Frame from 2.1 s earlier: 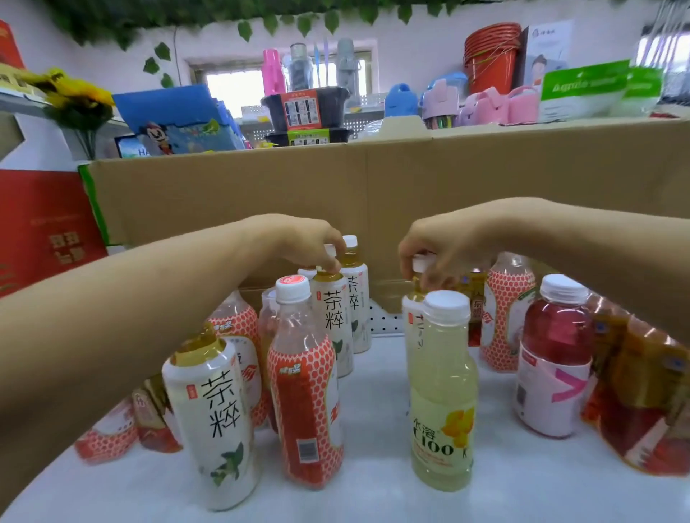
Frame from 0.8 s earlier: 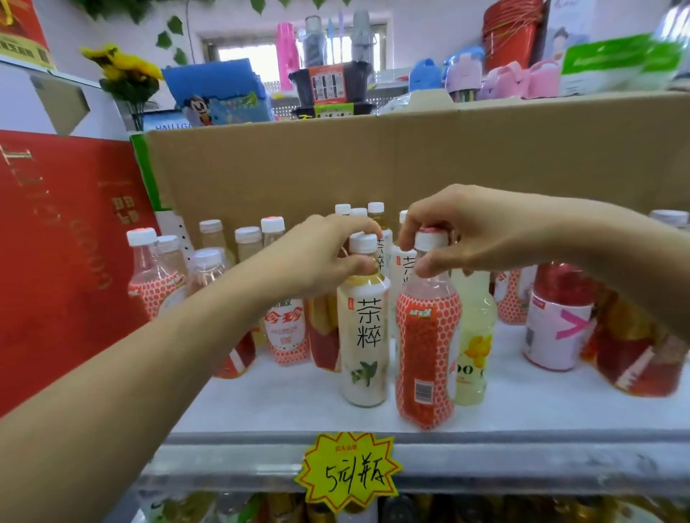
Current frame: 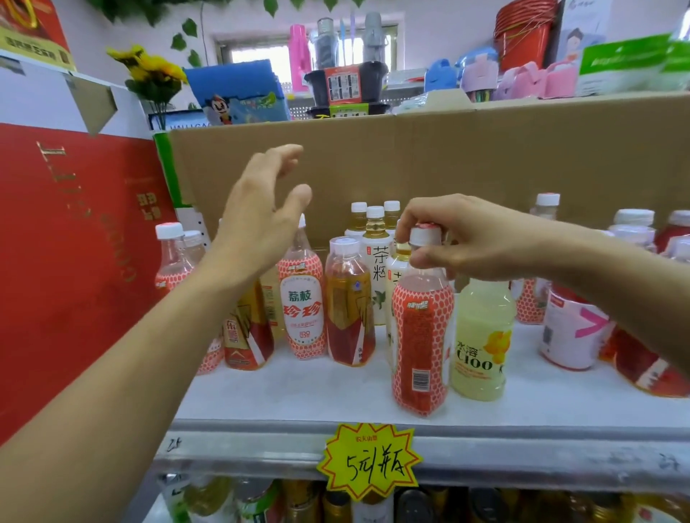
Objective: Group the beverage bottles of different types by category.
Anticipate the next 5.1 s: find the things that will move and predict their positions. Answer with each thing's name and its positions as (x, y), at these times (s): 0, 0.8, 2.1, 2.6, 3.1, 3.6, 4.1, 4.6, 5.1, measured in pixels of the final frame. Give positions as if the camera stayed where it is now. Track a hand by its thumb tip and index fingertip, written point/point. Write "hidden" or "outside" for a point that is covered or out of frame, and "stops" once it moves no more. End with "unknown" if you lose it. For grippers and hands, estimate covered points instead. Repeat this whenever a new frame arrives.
red-patterned lychee soda bottle: (422, 327) (403, 322) outside outside outside outside outside outside outside
red-patterned lychee soda bottle: (302, 293) (296, 315) (653, 520) outside outside outside outside outside outside
left hand: (305, 185)/(297, 143) (307, 254)/(276, 207) outside/(615, 440) unknown
right hand: (406, 256)/(399, 242) (361, 347)/(401, 279) outside outside outside outside outside outside outside

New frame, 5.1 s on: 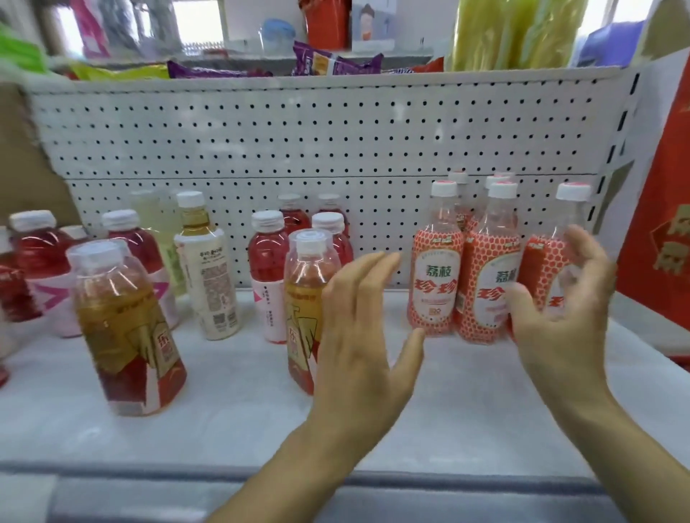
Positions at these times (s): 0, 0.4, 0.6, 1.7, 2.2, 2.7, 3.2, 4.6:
gold and red energy drink bottle: (309, 313) (284, 317) (239, 323) (196, 331) (188, 344) outside outside outside
gold and red energy drink bottle: (127, 329) (127, 329) (127, 329) (123, 328) (138, 335) outside outside outside
red drink bottle with pink V label: (335, 246) (335, 246) (301, 276) (323, 266) (323, 266) (323, 266) hidden hidden
left hand: (423, 325)/(385, 248) (330, 320)/(268, 272) (286, 329)/(219, 275) (156, 353)/(45, 262) (160, 346)/(76, 258) outside outside outside
right hand: (512, 284)/(567, 228) (326, 289)/(361, 227) (300, 296)/(335, 256) (173, 321)/(247, 240) (160, 360)/(218, 269) outside/(33, 356) outside outside

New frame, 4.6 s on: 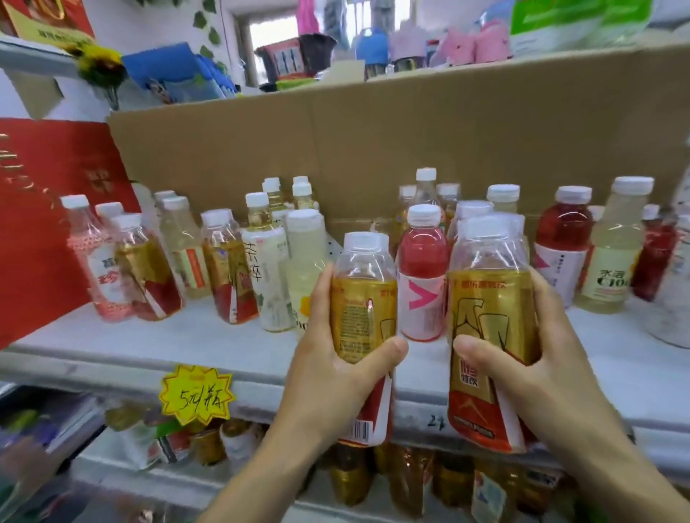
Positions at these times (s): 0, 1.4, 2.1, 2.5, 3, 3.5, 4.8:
gold and red energy drink bottle: (493, 334) (450, 312) (390, 298) (373, 283) (359, 243) stops
gold and red energy drink bottle: (363, 338) (384, 253) hidden hidden (383, 245) stops
red drink bottle with pink V label: (423, 275) (423, 275) (423, 275) (423, 275) (423, 272) (412, 288) (354, 305)
lychee soda bottle with portrait label: (426, 192) (426, 192) (426, 192) (426, 192) (426, 192) (426, 192) (418, 254)
left hand: (407, 338)/(334, 256) (389, 266)/(359, 241) (395, 289)/(408, 211) (364, 241)/(386, 197) (444, 218)/(435, 193) (421, 233)/(430, 205) (345, 253)/(349, 214)
right hand: (463, 346)/(510, 249) (403, 338)/(472, 268) (446, 291)/(442, 259) (475, 279)/(538, 221) (463, 292)/(513, 225) (558, 188)/(553, 183) (402, 209)/(393, 203)

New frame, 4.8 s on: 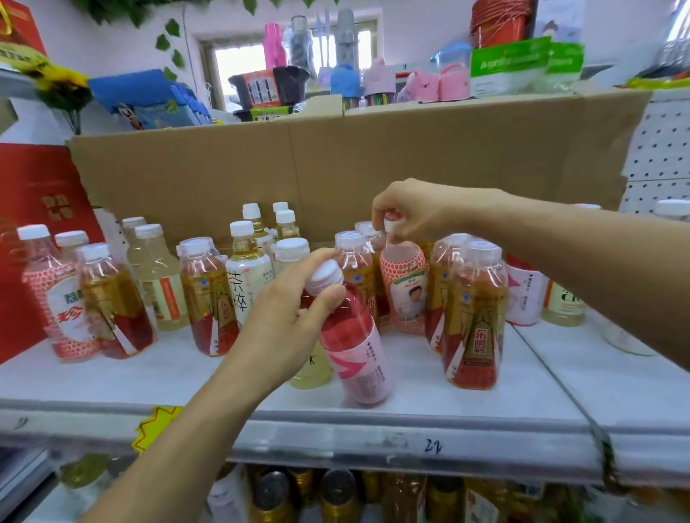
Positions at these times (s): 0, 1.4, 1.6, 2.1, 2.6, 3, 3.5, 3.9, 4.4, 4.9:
red drink bottle with pink V label: (351, 334) (333, 341) (405, 390) outside outside outside outside outside outside outside
lychee soda bottle with portrait label: (404, 278) (434, 303) (521, 371) outside outside outside outside outside outside outside
left hand: (340, 283)/(342, 244) (334, 257)/(337, 257) (404, 277)/(409, 282) outside outside outside outside outside outside outside
right hand: (387, 236)/(378, 231) (432, 233)/(432, 232) (543, 249)/(520, 269) outside outside outside outside outside outside outside

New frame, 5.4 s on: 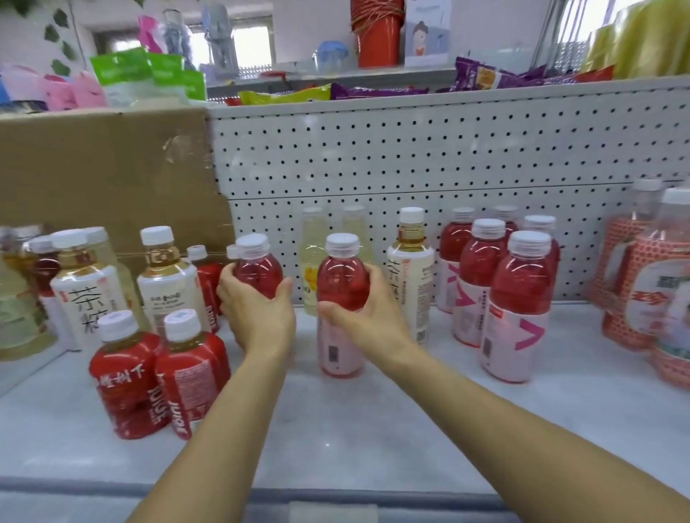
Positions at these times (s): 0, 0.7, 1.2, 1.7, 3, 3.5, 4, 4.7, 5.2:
red drink bottle with pink V label: (257, 297) (489, 327) (488, 323) (488, 323) (488, 323) (488, 323) (488, 323) hidden hidden
red drink bottle with pink V label: (343, 305) (622, 338) (593, 346) (593, 346) (593, 346) (593, 346) (593, 346) hidden hidden
white-label tea bottle with amber neck: (410, 275) (410, 275) (410, 275) (406, 291) (317, 329) (341, 336) outside outside outside
white-label tea bottle with amber neck: (169, 283) (169, 283) (169, 283) (169, 283) (227, 293) (260, 280) (242, 518) hidden hidden
left hand: (287, 277)/(232, 263) (536, 312)/(474, 267) (517, 334)/(460, 272) (369, 341)/(351, 286) (263, 237)/(254, 252) (261, 173)/(269, 201) (205, 291)/(193, 302) outside unknown
right hand: (318, 305)/(347, 263) (580, 330)/(638, 286) (530, 258)/(567, 190) (390, 227)/(386, 218) (281, 297)/(290, 273) (308, 304)/(333, 256) (338, 487)/(392, 348) unknown

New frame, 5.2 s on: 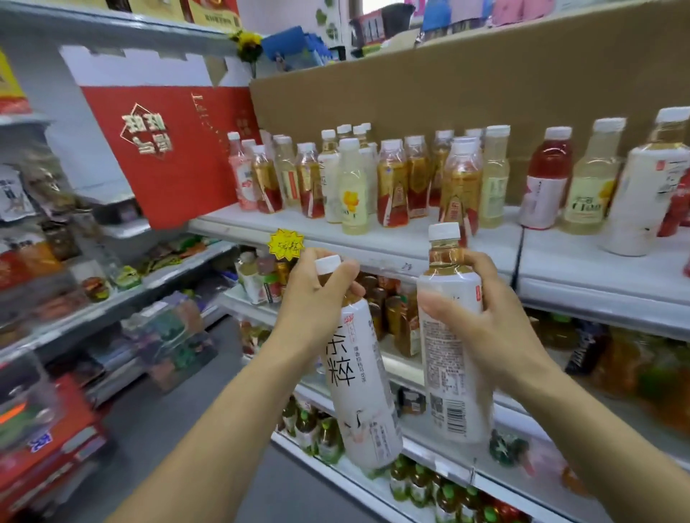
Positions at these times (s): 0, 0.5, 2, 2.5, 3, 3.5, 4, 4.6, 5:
white-label tea bottle with amber neck: (455, 336) (317, 234) (273, 171) (281, 182) stops
white-label tea bottle with amber neck: (358, 367) (253, 246) (284, 178) (262, 166) (262, 166) (262, 166) (262, 166) (262, 166) hidden
gold and red energy drink bottle: (265, 180) (265, 180) (265, 180) (265, 180) (265, 180) (253, 179) (248, 185) (229, 175) (292, 197)
gold and red energy drink bottle: (309, 181) (309, 181) (309, 181) (309, 181) (309, 181) (305, 182) (302, 191) (292, 187) (355, 210)
left hand: (351, 256)/(345, 262) (249, 179)/(244, 182) (287, 137)/(289, 131) (231, 167)/(226, 156) (264, 154)/(268, 140) (252, 156)/(260, 144) (252, 177)/(240, 143) (236, 174)/(214, 135) (298, 185)/(278, 140)
right hand: (422, 294)/(440, 253) (286, 205)/(308, 179) (251, 155)/(272, 135) (263, 171)/(279, 151) (273, 143)/(283, 128) (285, 156)/(297, 140) (276, 179)/(299, 143) (256, 178)/(287, 143) (323, 195)/(342, 145)

